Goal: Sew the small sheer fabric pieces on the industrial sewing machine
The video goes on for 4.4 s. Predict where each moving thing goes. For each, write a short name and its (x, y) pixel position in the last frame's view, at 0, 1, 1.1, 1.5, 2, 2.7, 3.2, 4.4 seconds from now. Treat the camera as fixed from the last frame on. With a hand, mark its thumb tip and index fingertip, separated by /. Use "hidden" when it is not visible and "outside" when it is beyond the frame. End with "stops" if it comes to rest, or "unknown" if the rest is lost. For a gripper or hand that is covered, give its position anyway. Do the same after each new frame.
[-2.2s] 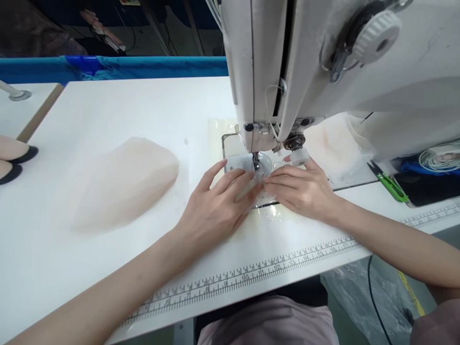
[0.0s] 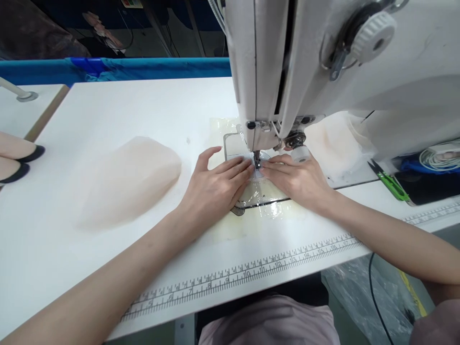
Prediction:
small sheer fabric piece: (257, 171) (259, 178) (260, 178) (261, 178) (262, 178) (258, 183) (259, 185) (261, 185)
left hand: (248, 179)/(259, 168) (251, 186)/(261, 174) (256, 190)/(262, 176) (264, 198)/(265, 175) (266, 199)/(264, 175) (251, 196)/(258, 192) (248, 192)/(263, 176) (250, 202)/(265, 188)
right hand: (273, 169)/(265, 171) (278, 181)/(264, 185) (280, 178)/(266, 180) (280, 174)/(267, 169) (280, 175)/(266, 168) (267, 224)/(265, 192) (271, 195)/(267, 197) (272, 201)/(273, 204)

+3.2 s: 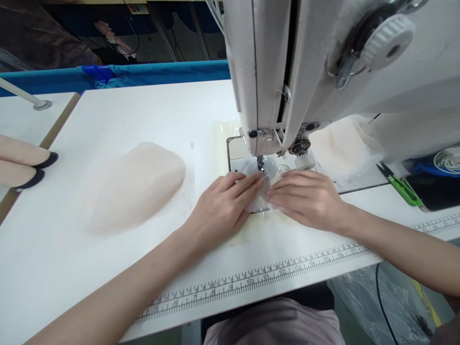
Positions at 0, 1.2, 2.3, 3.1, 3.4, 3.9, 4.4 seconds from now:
small sheer fabric piece: (262, 190) (265, 190) (263, 183) (262, 178) (261, 174) stops
left hand: (252, 198)/(267, 180) (253, 207)/(269, 193) (252, 199)/(270, 186) (255, 203)/(268, 190) (258, 201)/(266, 185) (260, 199)/(263, 178) (259, 188)/(261, 167)
right hand: (275, 201)/(270, 202) (275, 207)/(277, 210) (276, 194)/(273, 199) (274, 193)/(267, 194) (274, 189)/(268, 190) (270, 190)/(265, 185) (272, 185)/(267, 173)

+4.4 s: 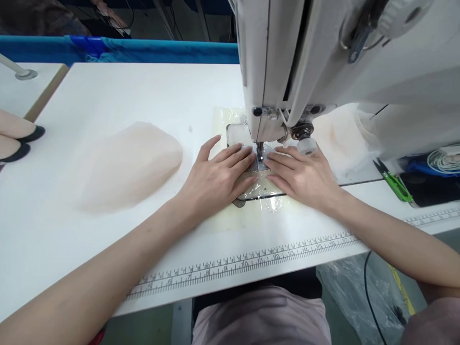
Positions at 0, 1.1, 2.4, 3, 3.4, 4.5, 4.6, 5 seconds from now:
small sheer fabric piece: (259, 159) (239, 187) (249, 192) (251, 187) (257, 203) (255, 197) (256, 197) (258, 198)
left hand: (256, 176)/(260, 156) (228, 168)/(226, 157) (255, 199)/(247, 191) (245, 178)/(234, 174) (269, 209)/(274, 194) (265, 193)/(255, 189) (262, 191)/(260, 187) (258, 187)/(263, 186)
right hand: (270, 174)/(265, 162) (262, 215)/(254, 213) (276, 181)/(270, 167) (275, 175)/(278, 177) (264, 198)/(260, 186) (266, 190)/(266, 179) (267, 191)/(266, 181) (270, 189)/(267, 185)

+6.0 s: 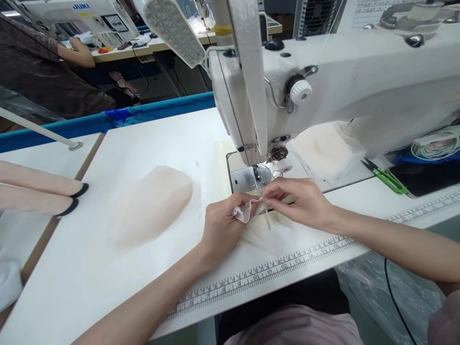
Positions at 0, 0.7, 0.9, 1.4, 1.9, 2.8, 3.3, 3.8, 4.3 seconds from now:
small sheer fabric piece: (257, 213) (258, 213) (258, 214) (255, 226) (256, 245) (260, 203) (261, 196) stops
left hand: (256, 202)/(257, 206) (257, 202)/(256, 206) (258, 202)/(256, 207) (259, 207)/(258, 202) (264, 218)/(266, 221) (259, 210)/(264, 197) (262, 203)/(264, 186) (262, 201)/(266, 185) (262, 199)/(264, 184)
right hand: (265, 203)/(263, 202) (267, 201)/(260, 204) (264, 205)/(258, 204) (270, 211)/(264, 217) (276, 218)/(270, 222) (269, 183)/(265, 185) (278, 185)/(271, 185) (276, 184)/(276, 188) (278, 184)/(275, 186)

